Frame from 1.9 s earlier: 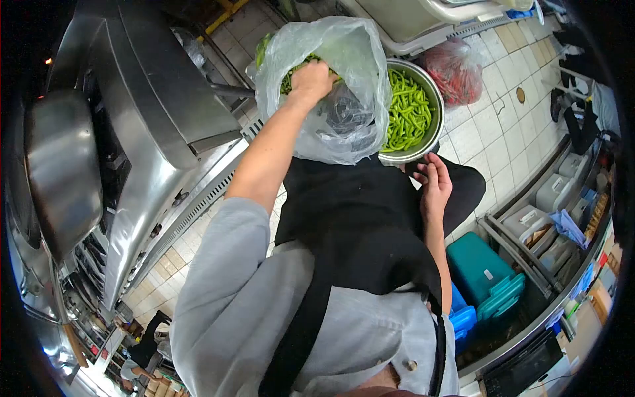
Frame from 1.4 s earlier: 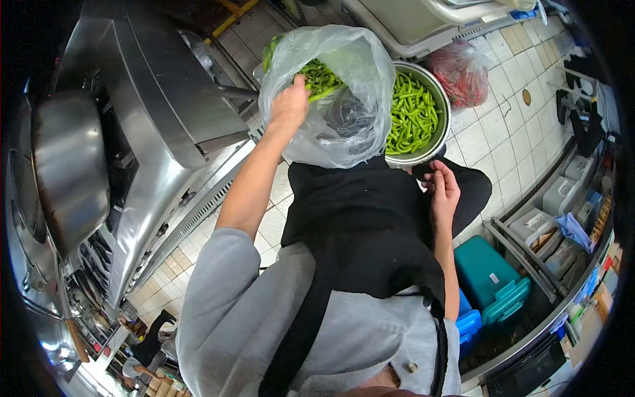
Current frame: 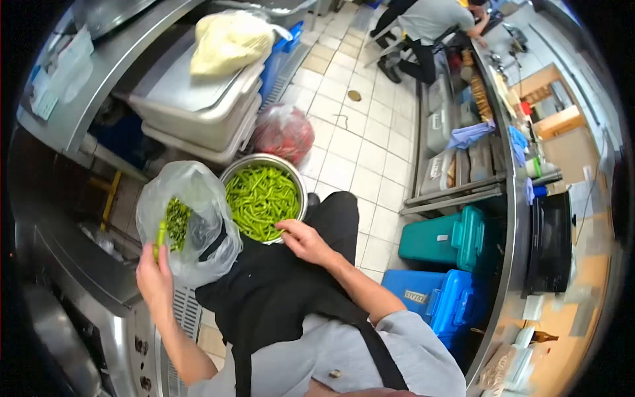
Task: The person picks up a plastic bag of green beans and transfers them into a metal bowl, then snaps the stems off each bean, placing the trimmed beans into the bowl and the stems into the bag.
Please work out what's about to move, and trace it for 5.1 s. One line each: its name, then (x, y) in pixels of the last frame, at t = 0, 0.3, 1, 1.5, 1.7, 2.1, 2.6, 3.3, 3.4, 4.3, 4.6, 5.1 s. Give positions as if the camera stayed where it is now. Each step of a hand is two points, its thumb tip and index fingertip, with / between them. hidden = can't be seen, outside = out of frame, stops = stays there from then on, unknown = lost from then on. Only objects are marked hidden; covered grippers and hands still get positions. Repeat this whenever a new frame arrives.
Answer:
clear plastic bag of green peppers: (187, 223) (200, 218) (177, 214) stops
few green chili peppers: (161, 238) (189, 222) (193, 292) (259, 262) (256, 261) (269, 259) (275, 248) (279, 274) (277, 279) (277, 277) (285, 279) (276, 248)
left hand: (154, 242)/(147, 234) (187, 233)/(179, 230) (181, 303)/(177, 303) (257, 268)/(251, 267) (250, 268)/(244, 267) (264, 268)/(253, 265) (274, 249)/(276, 258) (275, 279)/(263, 273) (272, 283)/(260, 277) (277, 286)/(267, 279) (280, 279)/(273, 278) (274, 240)/(277, 253)
right hand: (285, 234)/(279, 225) (279, 246)/(275, 225) (288, 245)/(282, 233) (277, 271)/(266, 261) (279, 269)/(269, 259) (285, 262)/(279, 258) (293, 252)/(285, 256) (286, 260)/(273, 259) (288, 263)/(274, 263) (286, 280)/(280, 275) (289, 275)/(282, 270) (299, 257)/(290, 254)

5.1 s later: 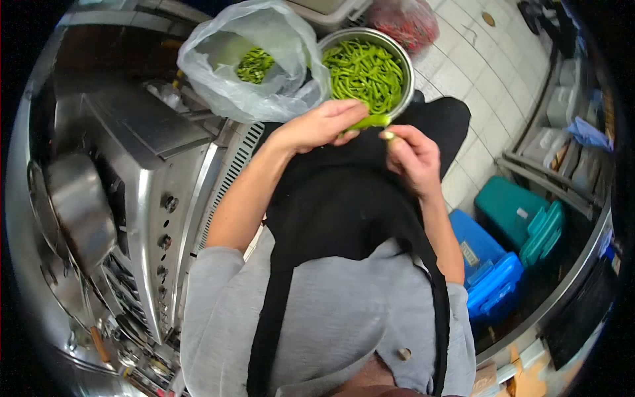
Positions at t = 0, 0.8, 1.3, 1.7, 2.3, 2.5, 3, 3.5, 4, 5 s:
clear plastic bag of green peppers: (254, 63) (257, 72) (241, 71) (245, 69) (253, 70) (251, 66) (248, 62) (253, 57) (246, 60) (254, 74)
bunch of green pepper stems: (388, 136) (268, 82) (270, 71) (272, 62) (275, 51) hidden hidden hidden hidden hidden
left hand: (367, 111)/(365, 130) (254, 123)/(255, 114) (228, 99)/(224, 88) (204, 63)/(207, 62) (234, 71)/(232, 67) (224, 70)/(224, 67) (234, 63)/(234, 60) (242, 52)/(242, 50) (237, 50)/(236, 48) (241, 90)/(240, 91)
right hand: (392, 145)/(382, 137) (270, 89)/(267, 81) (242, 74)/(233, 55) (297, 55)/(316, 34) (274, 52)/(271, 51) (269, 45)/(265, 43) (248, 27)/(243, 25) (267, 24)/(266, 33) (263, 29)/(256, 26) (311, 78)/(315, 55)

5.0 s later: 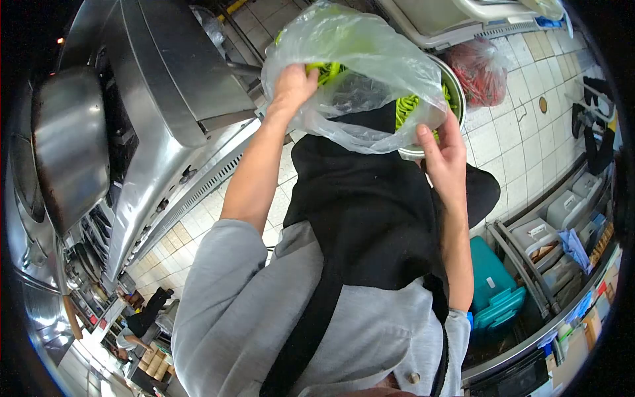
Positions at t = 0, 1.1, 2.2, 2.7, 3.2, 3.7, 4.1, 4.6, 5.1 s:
few green chili peppers: (316, 69) (325, 63) (400, 145) (405, 149) (416, 155) (413, 168) (413, 188) (431, 199) hidden
bunch of green pepper stems: hidden hidden hidden hidden (413, 195) (417, 197) (420, 199) (445, 206) (436, 202)
left hand: (311, 73)/(307, 70) (326, 74)/(316, 69) (406, 156)/(412, 140) (413, 160)/(418, 151) (427, 155)/(426, 162) (399, 174)/(399, 162) (416, 209)/(413, 181) (442, 209)/(446, 205) (444, 159)/(437, 127)
right hand: (419, 129)/(430, 102) (450, 174)/(452, 158) (403, 179)/(398, 162) (407, 186)/(403, 172) (415, 201)/(413, 189) (426, 187)/(429, 172) (416, 207)/(418, 193) (441, 213)/(437, 201) (435, 205)/(425, 197)

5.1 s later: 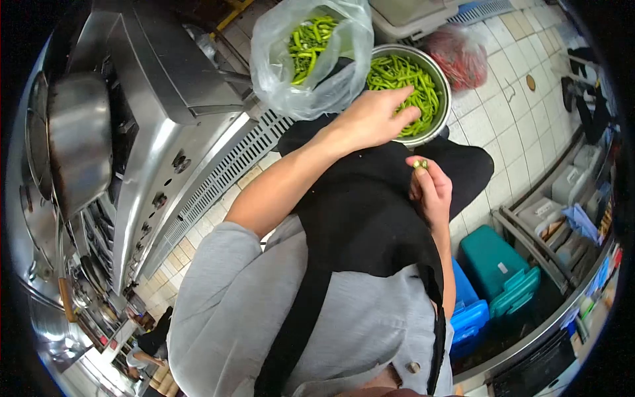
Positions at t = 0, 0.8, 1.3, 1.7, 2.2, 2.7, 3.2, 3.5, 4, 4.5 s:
long green chili pepper: hidden (278, 57) (355, 105) (374, 115) (396, 108) (394, 119) (404, 121) hidden hidden hidden
bunch of green pepper stems: (420, 165) (416, 151) (386, 135) (392, 146) (394, 149) (398, 157) (404, 165) (409, 163) (403, 159) (408, 154)
left hand: (416, 115)/(406, 91) (282, 55)/(281, 53) (353, 110)/(361, 97) (373, 112)/(378, 99) (390, 118)/(389, 103) (390, 125)/(391, 116) (404, 118)/(406, 128) (358, 94)/(357, 103) (303, 80)/(295, 75) (297, 70)/(287, 70)
right hand: (419, 168)/(408, 162) (415, 153)/(403, 146) (385, 140)/(375, 129) (388, 155)/(383, 141) (384, 160)/(383, 146) (396, 167)/(391, 158) (403, 172)/(394, 168) (407, 167)/(396, 164) (390, 161)/(388, 158) (393, 155)/(393, 152)

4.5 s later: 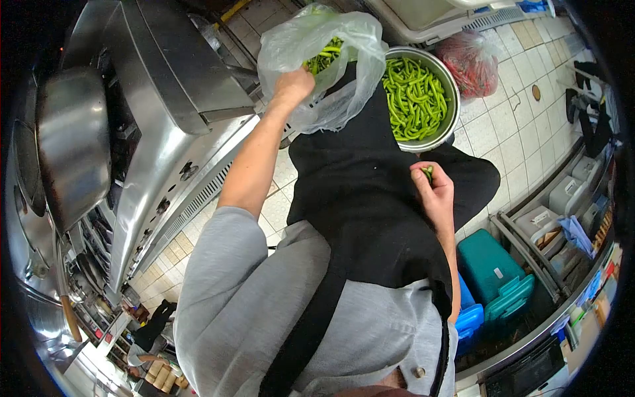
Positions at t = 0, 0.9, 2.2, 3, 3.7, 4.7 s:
pair of green chili peppers: hidden (315, 66) (404, 190) (432, 149) (450, 164) hidden
bunch of green pepper stems: (427, 172) (428, 173) (417, 187) (458, 183) (440, 192) (431, 181)
left hand: (312, 71)/(300, 69) (318, 71)/(307, 65) (398, 188)/(406, 179) (438, 124)/(450, 135) (463, 157)/(462, 158) (327, 54)/(330, 46)
right hand: (413, 172)/(412, 169) (414, 175)/(415, 168) (410, 195)/(407, 184) (454, 186)/(445, 175) (432, 196)/(429, 191) (424, 183)/(419, 177)

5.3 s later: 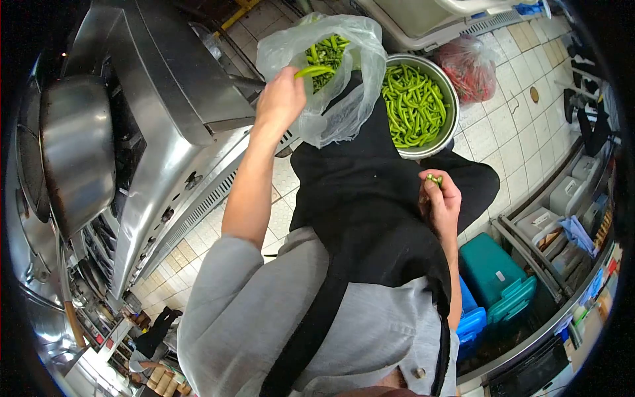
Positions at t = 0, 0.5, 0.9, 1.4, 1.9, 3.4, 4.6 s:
long green chili pepper: (313, 70) (405, 150) (425, 160) (429, 156) (435, 158) hidden hidden
bunch of green pepper stems: (435, 180) (424, 175) (433, 183) (430, 190) (433, 196) (424, 175) (433, 195)
left hand: (299, 79)/(294, 70) (411, 157)/(414, 147) (427, 169)/(423, 156) (430, 174)/(428, 163) (437, 163)/(435, 166) (383, 182)/(387, 172) (397, 141)/(399, 129)
right hand: (428, 180)/(422, 176) (420, 179)/(412, 169) (426, 187)/(419, 177) (422, 195)/(417, 188) (430, 198)/(424, 193) (423, 177)/(414, 168) (427, 197)/(423, 191)

